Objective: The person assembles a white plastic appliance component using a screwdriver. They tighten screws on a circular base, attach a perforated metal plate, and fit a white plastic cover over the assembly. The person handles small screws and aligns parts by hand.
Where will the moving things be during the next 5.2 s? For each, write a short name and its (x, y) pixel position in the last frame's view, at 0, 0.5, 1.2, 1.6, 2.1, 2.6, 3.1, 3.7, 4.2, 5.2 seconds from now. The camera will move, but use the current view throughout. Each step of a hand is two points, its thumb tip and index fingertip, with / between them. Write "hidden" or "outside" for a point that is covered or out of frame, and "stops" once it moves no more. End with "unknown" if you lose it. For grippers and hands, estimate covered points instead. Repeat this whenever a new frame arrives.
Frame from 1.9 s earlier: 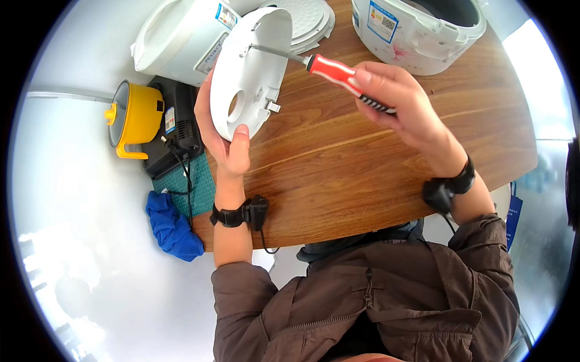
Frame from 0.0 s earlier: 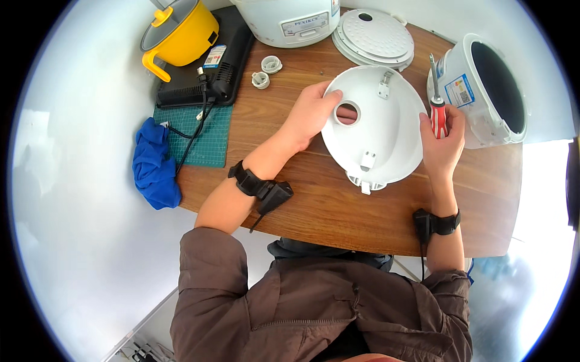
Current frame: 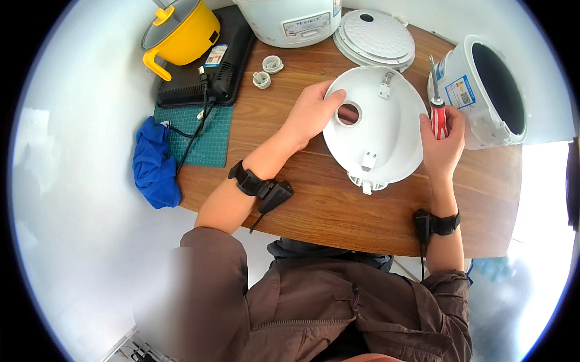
white plastic cooker lid: (375, 127) (377, 126) (370, 125) (372, 124) (372, 124) (372, 124) (372, 124) (368, 122) (354, 89) (302, 47)
red and white screwdriver: (438, 107) (424, 105) (429, 111) (416, 117) (405, 121) (403, 119) (401, 122) (407, 118) (420, 113) (404, 117)
small metal screw: (323, 72) hidden hidden (334, 74) (350, 95) (351, 93) (353, 98) (357, 83) (382, 65) (339, 83)
left hand: (342, 89)/(350, 90) (316, 77)/(325, 67) (314, 74)/(318, 68) (327, 76)/(329, 67) (343, 99)/(350, 91) (347, 97)/(350, 90) (349, 106)/(353, 93) (337, 80)/(337, 75) (314, 69)/(321, 53) (266, 45)/(255, 24)
right hand: (425, 116)/(441, 109) (417, 118)/(431, 107) (419, 118)/(433, 110) (418, 126)/(423, 114) (415, 129)/(412, 116) (414, 128)/(411, 114) (407, 132)/(405, 118) (405, 128)/(407, 113) (411, 121)/(420, 107) (400, 125)/(406, 113)

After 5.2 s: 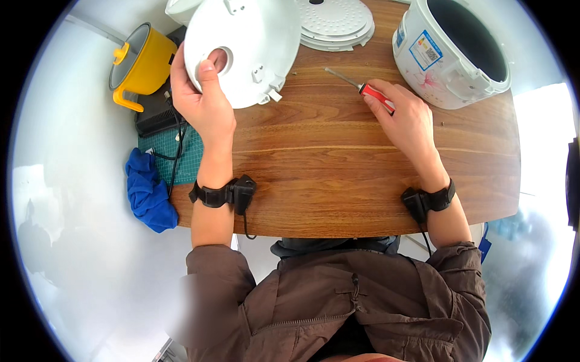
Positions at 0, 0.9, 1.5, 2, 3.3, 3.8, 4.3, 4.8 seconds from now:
white plastic cooker lid: (243, 50) (242, 53) (250, 55) (256, 56) (251, 52) (240, 46) (244, 47) (271, 54)
red and white screwdriver: (369, 91) (362, 104) (350, 102) (367, 105) (383, 102) stops
small metal screw: (295, 73) (295, 73) hidden hidden hidden hidden hidden (307, 32)
left hand: (208, 59)/(198, 41) (207, 59)/(196, 42) (215, 59)/(205, 41) (220, 60)/(212, 44) (203, 67)/(209, 52) (195, 68)/(202, 53) (200, 66)/(198, 50) (235, 63)/(226, 42)
right hand: (371, 100)/(375, 86) (372, 111)/(363, 93) (363, 110)/(352, 95) (374, 109)/(368, 93) (333, 72)/(338, 69) (302, 74)/(302, 72) (323, 78)/(326, 78) (313, 37)/(315, 31)

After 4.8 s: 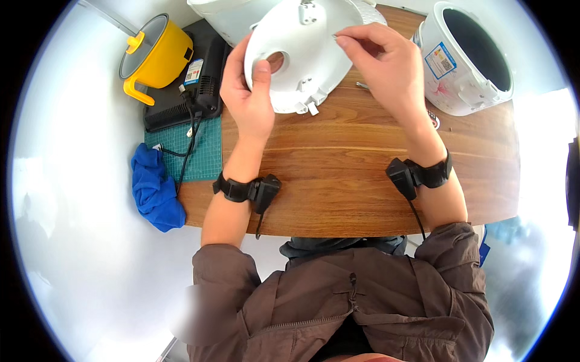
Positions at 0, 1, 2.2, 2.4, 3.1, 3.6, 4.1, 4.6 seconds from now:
white plastic cooker lid: (301, 54) (325, 60) (332, 65) (333, 64) (329, 69) (331, 77) (328, 80) (322, 80)
small metal screw: (334, 36) (336, 35) (340, 37) (341, 36) (336, 37) (335, 44) (323, 49) (333, 67)
left hand: (264, 60)/(254, 38) (291, 71)/(280, 45) (300, 76)/(288, 46) (303, 75)/(289, 45) (295, 71)/(284, 48) (295, 72)/(291, 54) (286, 74)/(289, 61) (277, 75)/(283, 64)
right hand: (344, 42)/(344, 37) (342, 41)/(344, 37) (346, 39)/(346, 41) (346, 39)/(345, 42) (342, 40)/(341, 45) (338, 46)/(339, 53) (398, 70)/(399, 64) (420, 126)/(423, 103)

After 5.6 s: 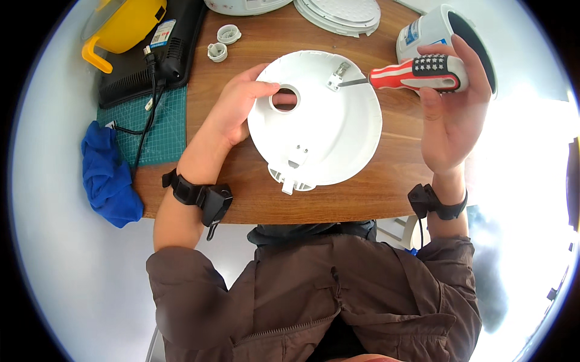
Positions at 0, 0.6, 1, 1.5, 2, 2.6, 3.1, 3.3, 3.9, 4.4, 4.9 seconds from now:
red and white screwdriver: (397, 76) (370, 73) (367, 76) (368, 73) (370, 72) (373, 71) (367, 65) (372, 64) (401, 68) (439, 81) (446, 80)
small metal screw: (336, 86) (327, 85) (329, 86) (326, 85) (327, 86) (330, 89) (329, 87) (332, 92) (341, 92) (351, 92) (352, 90)
right hand: (425, 86)/(456, 39) (405, 76)/(425, 25) (392, 67)/(401, 24) (398, 66)/(404, 9) (396, 69)/(403, 18) (405, 61)/(399, 20) (406, 56)/(399, 11) (400, 46)/(399, 11) (392, 59)/(402, 9) (395, 58)/(406, 22) (393, 50)/(406, 24)

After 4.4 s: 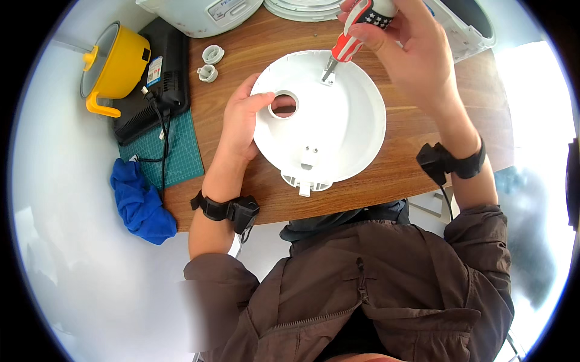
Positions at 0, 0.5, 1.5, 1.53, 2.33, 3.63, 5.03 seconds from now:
white plastic cooker lid: (319, 119) (318, 115) (317, 108) (318, 105) (198, 48) (283, 49) (388, 99)
red and white screwdriver: (349, 43) (349, 39) (354, 45) (360, 45) (367, 101) hidden (317, 75)
small metal screw: (324, 81) (326, 77) (318, 72) (320, 68) (161, 24) (251, 12) hidden
left hand: (271, 95)/(278, 77) (271, 95)/(277, 75) (269, 91)/(273, 70) (268, 90)/(273, 69) (147, 103)/(134, 82) (218, 76)/(221, 53) (305, 54)/(300, 29)
right hand: (359, 30)/outside (356, 22)/outside (364, 28)/outside (370, 30)/outside (366, 151)/(361, 150) (370, 39)/(340, 36) (389, 98)/(387, 80)

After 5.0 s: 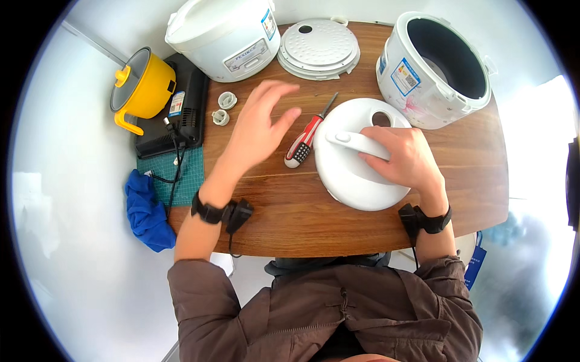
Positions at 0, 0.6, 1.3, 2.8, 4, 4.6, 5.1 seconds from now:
dimpled round metal plate: (318, 43) (323, 43) (336, 24) (170, 52) (216, 39) (292, 39) (296, 41)
white plastic ring: (318, 52) (318, 52) (318, 52) (310, 46) (325, 29) (307, 40) (297, 45)
left hand: (298, 112)/(297, 90) (332, 81)/(320, 32) (337, 59)/(324, 15) (194, 118)/(168, 87) (154, 97)/(210, 31) (218, 54)/(281, 30) (196, 69)/(274, 36)
right hand: (366, 155)/(366, 138) (358, 160)/(363, 148) (355, 158)/(363, 147) (323, 61)/(322, 56) (410, 22)/(381, 18) (389, 29)/(371, 20) (378, 33)/(360, 22)

